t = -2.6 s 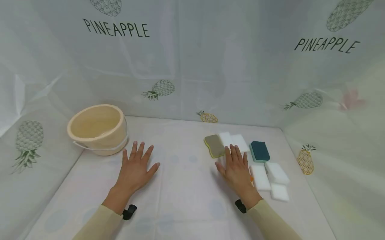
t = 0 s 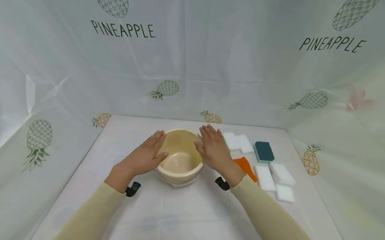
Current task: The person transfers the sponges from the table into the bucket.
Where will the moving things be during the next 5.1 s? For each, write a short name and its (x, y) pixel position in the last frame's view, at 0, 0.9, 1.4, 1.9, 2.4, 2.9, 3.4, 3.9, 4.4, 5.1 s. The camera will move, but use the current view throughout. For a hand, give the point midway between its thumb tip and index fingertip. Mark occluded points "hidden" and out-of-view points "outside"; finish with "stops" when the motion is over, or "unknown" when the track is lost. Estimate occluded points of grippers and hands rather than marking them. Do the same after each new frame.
cream plastic bucket: (179, 157) (189, 160) (192, 162) stops
orange sponge: (245, 170) (245, 170) (245, 170) (245, 170) (245, 170) (243, 169) (243, 162) (237, 148) (233, 139) (198, 141)
left hand: (165, 144) (172, 151) stops
right hand: (199, 136) (207, 143) (214, 148) (214, 147) (246, 159) (249, 179) (251, 173) (249, 155) (245, 146) (208, 145)

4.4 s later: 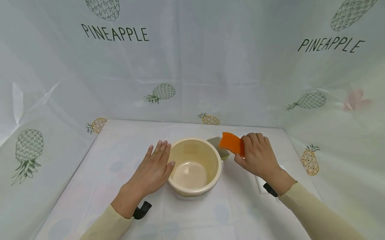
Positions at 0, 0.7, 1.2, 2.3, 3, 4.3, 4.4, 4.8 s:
orange sponge: (235, 145) (199, 149) (188, 159) (187, 163) (187, 165) (189, 175) stops
right hand: (245, 149) (208, 150) (196, 160) (192, 165) (192, 166) (227, 156) stops

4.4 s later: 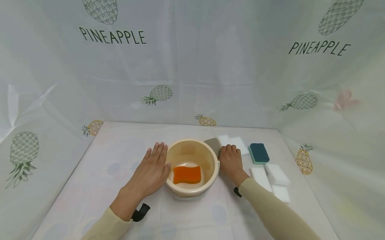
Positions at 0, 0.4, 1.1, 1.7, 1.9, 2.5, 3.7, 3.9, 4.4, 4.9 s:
gray and yellow sponge: (215, 147) (219, 150) (219, 149) (223, 143) (223, 142) (219, 135) (188, 159) (187, 159) (188, 169) (188, 169)
right hand: (224, 157) (224, 158) (226, 157) (233, 149) (234, 148) (230, 139) (196, 161) (195, 161) (195, 159) (218, 134)

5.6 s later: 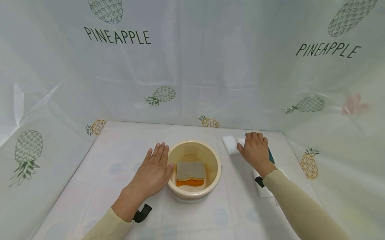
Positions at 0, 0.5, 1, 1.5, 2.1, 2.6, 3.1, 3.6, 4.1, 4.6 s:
white sponge: (231, 145) (231, 145) (230, 145) (228, 143) (229, 138) (226, 133) (204, 142) (194, 154) (192, 158) (192, 166)
right hand: (245, 143) (237, 151) (236, 152) (237, 151) (240, 146) (236, 138) (216, 145) (203, 156) (201, 160) (200, 159)

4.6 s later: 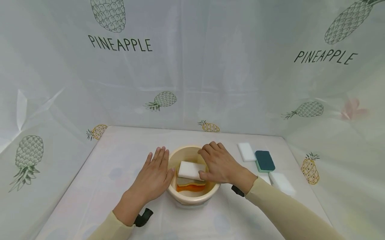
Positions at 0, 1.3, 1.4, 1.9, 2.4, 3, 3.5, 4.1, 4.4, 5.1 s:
white sponge: (247, 152) (247, 152) (247, 152) (247, 152) (246, 152) (244, 152) (243, 152) (239, 150) (237, 148) (227, 145)
right hand: (201, 163) (249, 149) (251, 153) (253, 159) (253, 160) (252, 160) (251, 160) (250, 155) (248, 154) (239, 150)

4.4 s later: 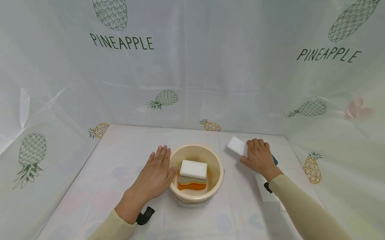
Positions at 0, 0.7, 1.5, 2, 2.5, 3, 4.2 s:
white sponge: (239, 147) (230, 144) (216, 140) (202, 150) (196, 159) (194, 161) (194, 166)
right hand: (250, 153) (241, 149) (228, 143) (213, 152) (206, 160) stops

